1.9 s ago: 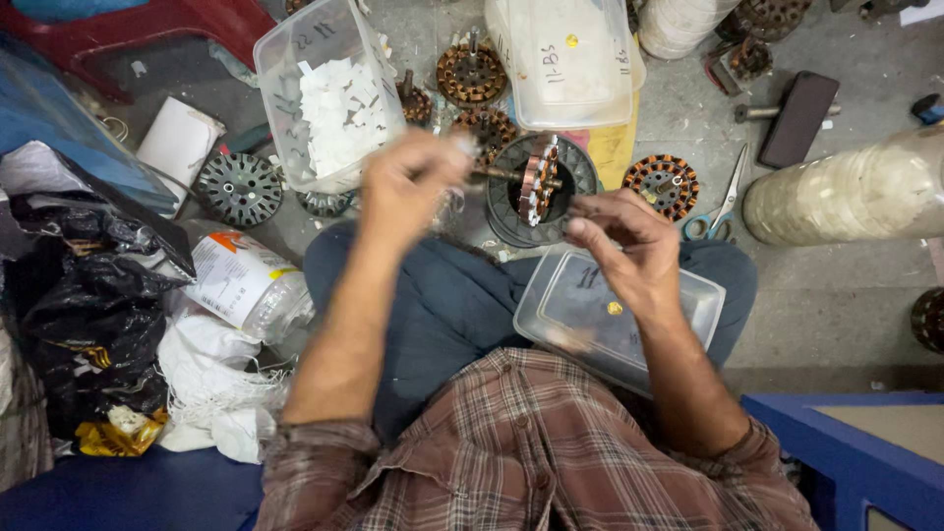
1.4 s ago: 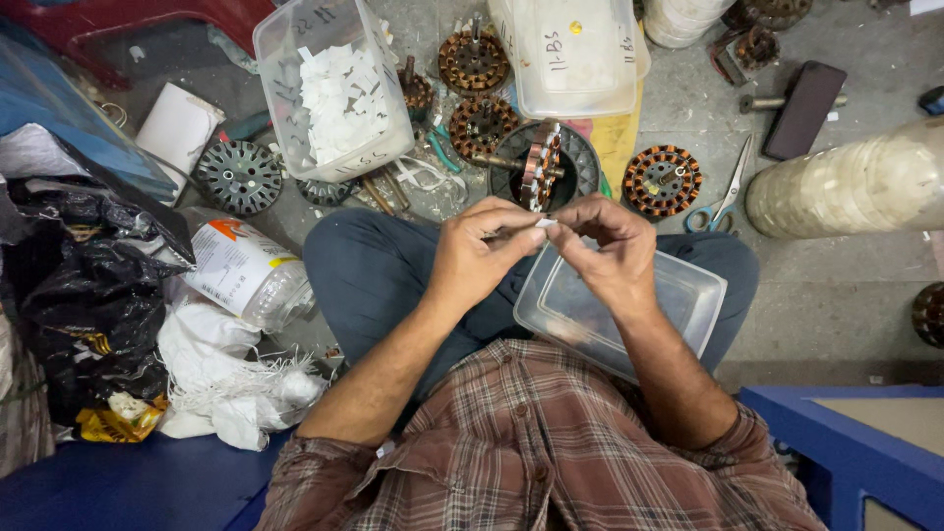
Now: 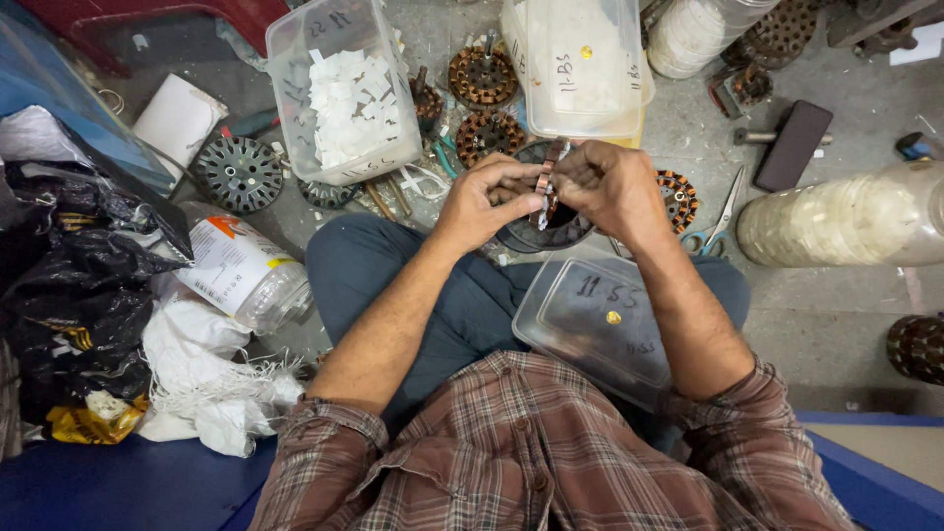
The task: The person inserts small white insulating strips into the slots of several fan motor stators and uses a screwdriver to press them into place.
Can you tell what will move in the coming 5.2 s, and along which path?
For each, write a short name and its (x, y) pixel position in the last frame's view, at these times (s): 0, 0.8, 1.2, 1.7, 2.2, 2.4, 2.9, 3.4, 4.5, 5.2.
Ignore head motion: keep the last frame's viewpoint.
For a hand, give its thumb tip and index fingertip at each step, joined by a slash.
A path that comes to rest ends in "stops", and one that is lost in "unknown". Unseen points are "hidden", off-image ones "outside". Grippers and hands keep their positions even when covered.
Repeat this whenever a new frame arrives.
small white insulating strip: hidden hidden hidden hidden hidden hidden hidden (438, 110) (558, 251) (556, 177)
left hand: (538, 201)/(542, 171) (538, 205)/(538, 179) (538, 204)/(534, 176) (522, 192)/(524, 171) (372, 93)/(368, 82) (389, 138)/(369, 115) (362, 125)/(359, 104) (428, 113)/(420, 87) (550, 248)/(546, 247) (545, 186)/(548, 153)
right hand: (558, 180)/(564, 173) (559, 183)/(563, 175) (555, 188)/(561, 179) (556, 198)/(557, 174) (623, 244)/(624, 233) (616, 242)/(616, 229) (615, 243)/(614, 230) (598, 238)/(602, 219) (562, 259)/(567, 252) (571, 161)/(573, 154)

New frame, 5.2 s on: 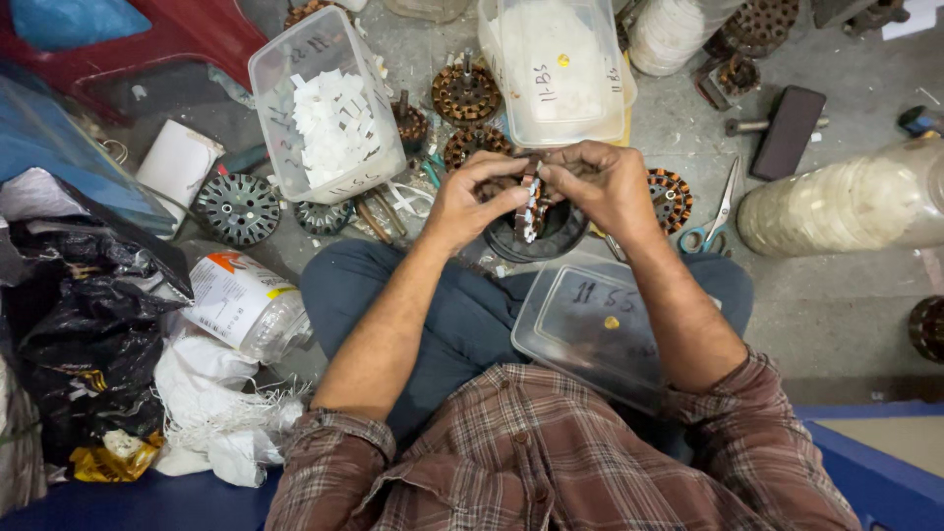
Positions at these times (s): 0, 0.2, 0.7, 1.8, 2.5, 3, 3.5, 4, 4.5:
left hand: (524, 195)/(525, 162) (523, 196)/(525, 166) (522, 195)/(525, 165) (526, 204)/(523, 177) (525, 252)/(521, 150) (365, 102)/(358, 84) (349, 155)/(343, 144) (560, 250)/(558, 224) (562, 267)/(562, 257)
right hand: (547, 169)/(548, 161) (544, 171)/(547, 168) (541, 165)/(546, 165) (541, 188)/(539, 179) (548, 209)/(550, 190) (589, 230)/(591, 208) (605, 240)/(606, 223) (580, 269)/(578, 254) (573, 274)/(577, 268)

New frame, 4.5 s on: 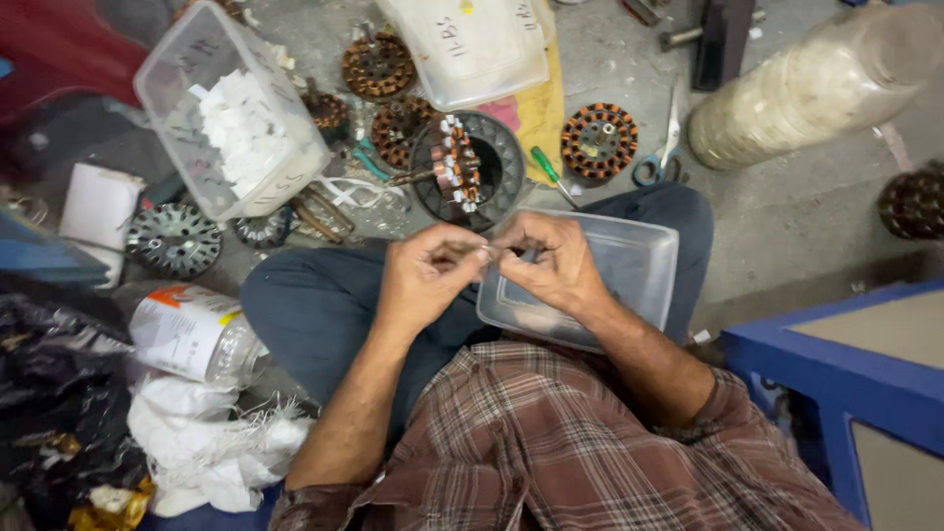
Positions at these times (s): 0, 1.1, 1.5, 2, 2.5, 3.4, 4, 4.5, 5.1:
copper-wound stator with white strips: (457, 164) (455, 176) (455, 178) (455, 176) (454, 179) (451, 169) (487, 166) (564, 186) hidden
small white insulating strip: (491, 251) (432, 172) (430, 162) (430, 167) (428, 178) hidden hidden hidden hidden
left hand: (483, 253)/(482, 242) (419, 190)/(417, 163) (418, 190)/(415, 165) (421, 193)/(419, 172) (423, 199)/(412, 173) (415, 189)/(411, 167) (426, 178)/(421, 164) (546, 160)/(536, 131) (491, 169)/(482, 140)
right hand: (499, 257)/(503, 249) (436, 167)/(436, 156) (438, 169)/(436, 148) (437, 168)/(437, 158) (439, 183)/(430, 169) (442, 181)/(434, 152) (488, 219)/(469, 123) (575, 200)/(590, 182) outside/(765, 506)

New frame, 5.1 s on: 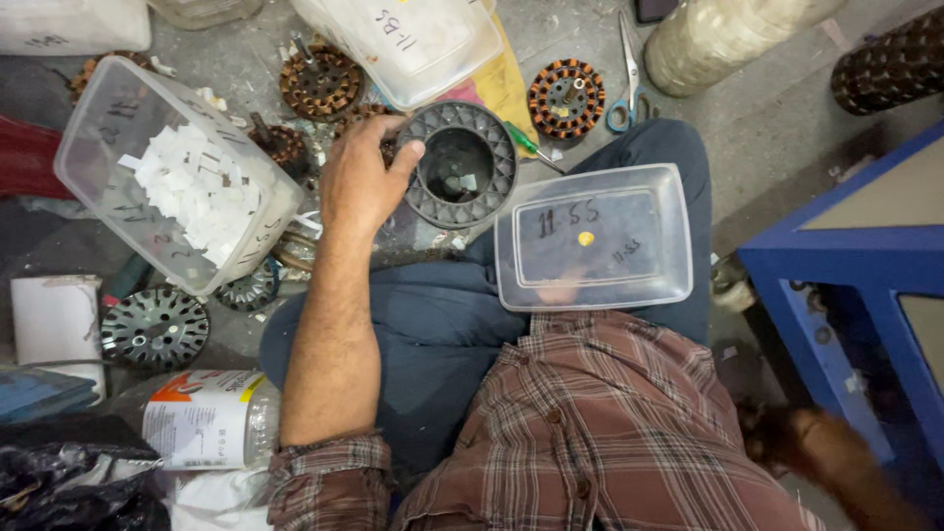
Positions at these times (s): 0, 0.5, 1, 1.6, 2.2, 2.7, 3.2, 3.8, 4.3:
clear plastic lid marked 11-SS: (592, 239) (592, 239) (590, 210) (360, 197) (259, 301) (251, 293) (289, 300) (302, 358) (175, 267)
clear tub of white strips marked 11-SS: (180, 180) (180, 180) (158, 171) (258, 223) (291, 267) (293, 251) (325, 269) (335, 329) (241, 240)
left hand: (419, 147)/(402, 121) (362, 157)/(339, 137) (93, 258)/(76, 277) (66, 325)/(52, 314) outside/(80, 413) (83, 455)/(78, 406) (139, 429)/(116, 399) (150, 436)/(145, 408) (149, 423)/(109, 370)
right hand: (764, 425)/(767, 390) (692, 337)/(710, 318) (665, 230)/(675, 207) (402, 95)/(388, 21) (261, 259)/(249, 202) (270, 231)/(263, 185) (279, 176)/(280, 179) (362, 282)/(301, 224) (385, 180)/(324, 123)

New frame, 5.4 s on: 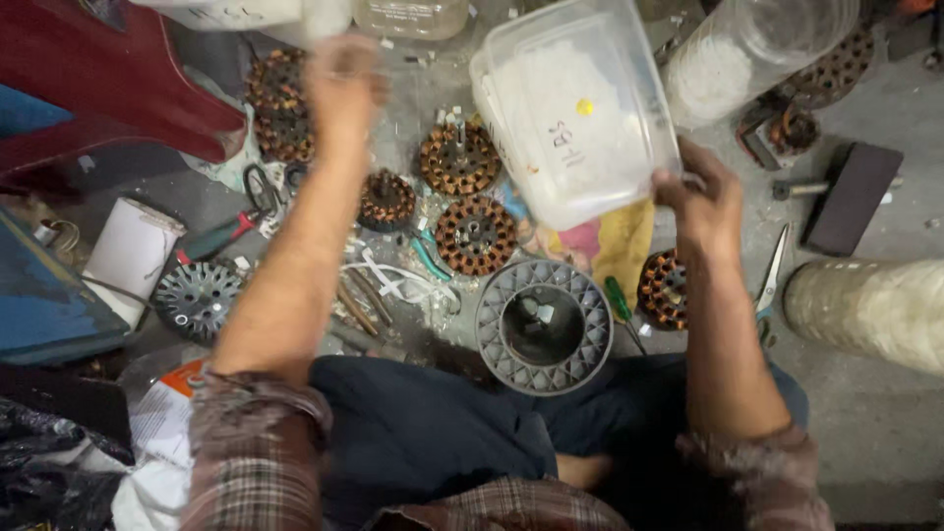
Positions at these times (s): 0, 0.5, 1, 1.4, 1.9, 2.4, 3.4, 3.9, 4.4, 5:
copper-wound stator with shaft: (664, 289) (664, 289) (664, 289) (664, 289) (664, 289) (664, 289) (664, 289) (704, 284) (700, 289) (553, 320)
lidded plastic tub marked 11-BS: (575, 114) (564, 127) (563, 129) (565, 118) (637, 109) (500, 444) (197, 115) hidden hidden hidden
dark plastic spool: (543, 326) (543, 326) (543, 326) (543, 326) (543, 326) (543, 326) (543, 326) (543, 326) (543, 326) (519, 329)
left hand: (368, 49)/(359, 47) (486, 88)/(463, 54) (492, 107)/(468, 61) (513, 74)/(491, 48) (560, 29)/(535, 3) (353, 349)/(402, 332) (114, 104)/(126, 66) unknown
right hand: (655, 179)/(671, 141) (655, 170)/(657, 136) (650, 167)/(662, 151) (646, 156)/(639, 154) (766, 120)/(738, 87) (651, 334)/(580, 308) (737, 303)/(740, 292) (700, 294)/(715, 272) (737, 289)/(743, 281) (564, 326)/(598, 328)

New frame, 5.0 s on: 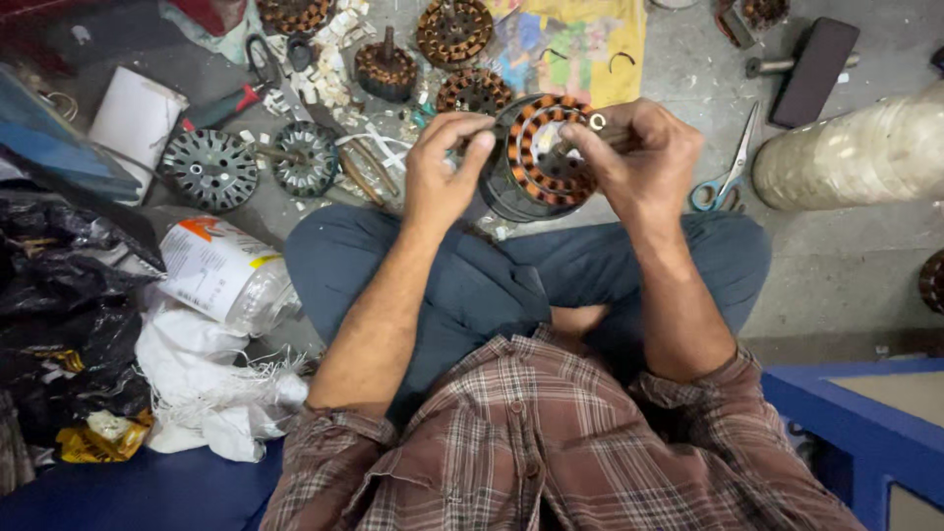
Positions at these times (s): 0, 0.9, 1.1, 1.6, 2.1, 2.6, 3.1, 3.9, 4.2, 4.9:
dark plastic spool: (519, 170) (540, 190) stops
blue-handled scissors: (732, 174) (732, 174) (732, 174) (737, 149) (741, 129) (705, 155) (733, 201) (755, 171) (728, 151) hidden
left hand: (487, 135)/(488, 121) (547, 177)/(531, 160) (554, 179)/(544, 161) (590, 154)/(586, 147) (629, 79)/(625, 73) (643, 76)/(637, 75) (651, 76)/(646, 73) (657, 81)/(651, 74) (640, 70)/(636, 65) (670, 80)/(670, 77)
right hand: (573, 128)/(605, 129) (588, 103)/(593, 95) (586, 107)/(595, 96) (718, 102)/(738, 77) (699, 182)/(711, 169) (689, 189)/(701, 170) (708, 241)/(742, 174) (746, 229)/(768, 159) (705, 193)/(733, 134) (610, 150)/(605, 131)

